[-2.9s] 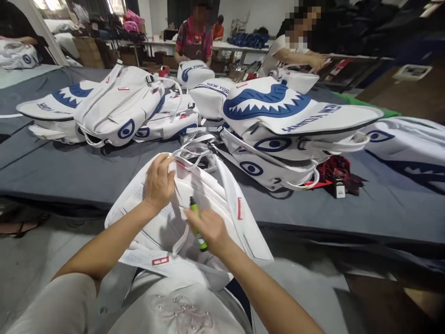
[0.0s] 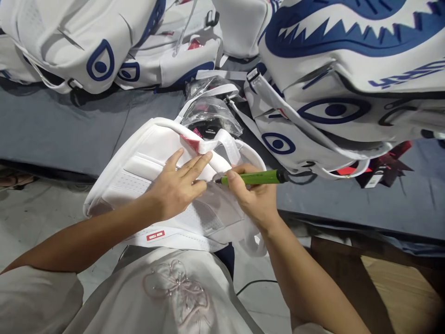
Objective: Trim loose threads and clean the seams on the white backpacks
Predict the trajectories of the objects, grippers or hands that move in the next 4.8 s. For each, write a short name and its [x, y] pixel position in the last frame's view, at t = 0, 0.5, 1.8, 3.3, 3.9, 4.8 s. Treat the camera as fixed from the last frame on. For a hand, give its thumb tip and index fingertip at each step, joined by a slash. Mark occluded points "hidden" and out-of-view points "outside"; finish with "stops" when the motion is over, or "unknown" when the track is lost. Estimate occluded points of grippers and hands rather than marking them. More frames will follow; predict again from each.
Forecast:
white shark-print backpack: [174, 190] [177, 187] [171, 187] [181, 204] [182, 199] [182, 195]
green pen-shaped thread trimmer: [252, 178] [238, 170] [252, 183] [205, 193] [213, 162] [203, 152]
left hand: [199, 187]/[197, 189] [197, 187]/[197, 188] [199, 187]/[196, 188] [182, 164]/[209, 129] [182, 163]/[203, 127] [178, 158]/[197, 125]
right hand: [225, 170]/[225, 182] [213, 171]/[221, 179] [222, 176]/[223, 182] [193, 189]/[197, 179] [201, 163]/[204, 150] [193, 165]/[199, 146]

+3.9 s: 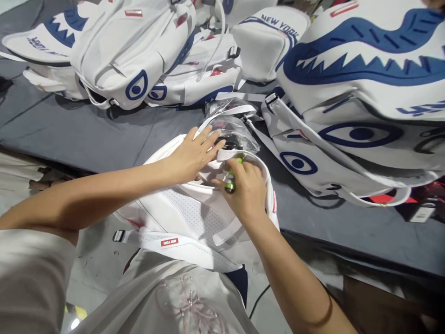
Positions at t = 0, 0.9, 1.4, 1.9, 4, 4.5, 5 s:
white shark-print backpack: [198, 209] [198, 205] [196, 207] [200, 211] [169, 179] [171, 185] [190, 202]
green pen-shaped thread trimmer: [232, 176] [222, 166] [221, 169] [243, 164] hidden hidden [219, 190]
left hand: [200, 174]/[224, 142] [197, 169]/[218, 140] [203, 171]/[226, 137] [202, 171]/[219, 135] [208, 164]/[212, 139] [204, 150]/[214, 142] [203, 167]/[215, 142]
right hand: [219, 176]/[224, 164] [210, 177]/[218, 160] [214, 178]/[220, 162] [243, 160]/[236, 163] unknown

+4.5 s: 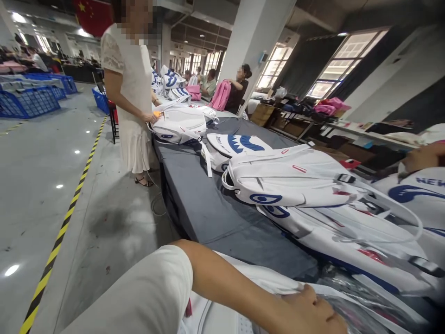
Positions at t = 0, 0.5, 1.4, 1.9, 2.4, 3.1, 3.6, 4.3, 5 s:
white shark-print backpack: [236, 302] outside outside outside outside outside outside outside outside
left hand: [325, 333]/outside outside outside outside outside [248, 293]/[318, 303] [238, 291]/[298, 273] [244, 279]/[297, 279] [246, 277]/[277, 257]

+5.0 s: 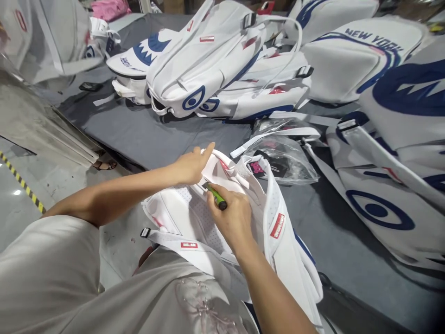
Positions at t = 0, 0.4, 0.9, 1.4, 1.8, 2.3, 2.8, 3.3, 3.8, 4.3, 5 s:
white shark-print backpack: [229, 232] [227, 230] [228, 229] [229, 232] [228, 231] [215, 212] [218, 225] [220, 219] [223, 217] [219, 229] [220, 235]
green pen-shaped thread trimmer: [216, 197] [214, 193] [217, 194] [217, 196] [214, 193] [212, 188] [211, 190] [263, 165] [301, 171] [291, 182] [269, 207]
black hang tag: hidden hidden hidden hidden hidden hidden hidden hidden hidden [312, 187] [246, 195]
left hand: [198, 174]/[212, 144] [199, 174]/[212, 144] [198, 173]/[212, 144] [199, 172]/[213, 144] [198, 173]/[213, 144] [200, 174]/[213, 143] [198, 173]/[211, 144] [198, 170]/[211, 144] [199, 169]/[211, 143] [200, 170]/[212, 143] [223, 180]/[239, 151]
right hand: [209, 192]/[207, 185] [209, 192]/[206, 184] [210, 191]/[207, 184] [210, 192]/[208, 184] [209, 192]/[205, 184] [211, 187]/[205, 180] [208, 189]/[202, 186] [258, 169]/[262, 164] [292, 169]/[287, 169] [337, 206]/[325, 189] [279, 210]/[256, 195]

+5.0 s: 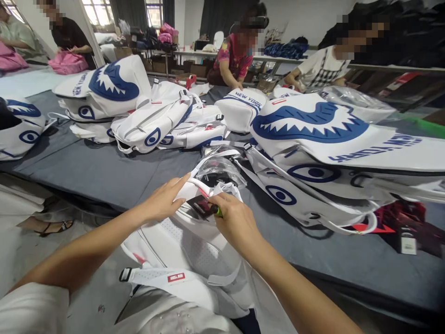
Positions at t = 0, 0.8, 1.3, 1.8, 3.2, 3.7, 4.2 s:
white shark-print backpack: [191, 250] [193, 252] [192, 242] [190, 243] outside [339, 103] [339, 103]
green pen-shaped thread trimmer: [218, 212] [178, 204] [177, 195] [178, 203] hidden hidden hidden
left hand: [183, 199]/[190, 174] [173, 211]/[172, 181] [172, 209]/[174, 183] [172, 209]/[175, 183] unknown
right hand: [224, 212]/[208, 205] [175, 212]/[172, 204] [175, 200]/[176, 202] [176, 208]/[176, 204] unknown

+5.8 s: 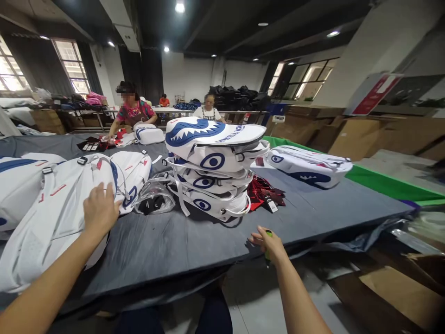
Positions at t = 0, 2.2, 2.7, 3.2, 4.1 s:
white shark-print backpack: [214, 141] hidden hidden [166, 142] hidden
green pen-shaped thread trimmer: [268, 246] hidden hidden [203, 155] hidden
white shark-print backpack: [59, 218] [88, 191] [88, 191] [88, 191] [74, 216]

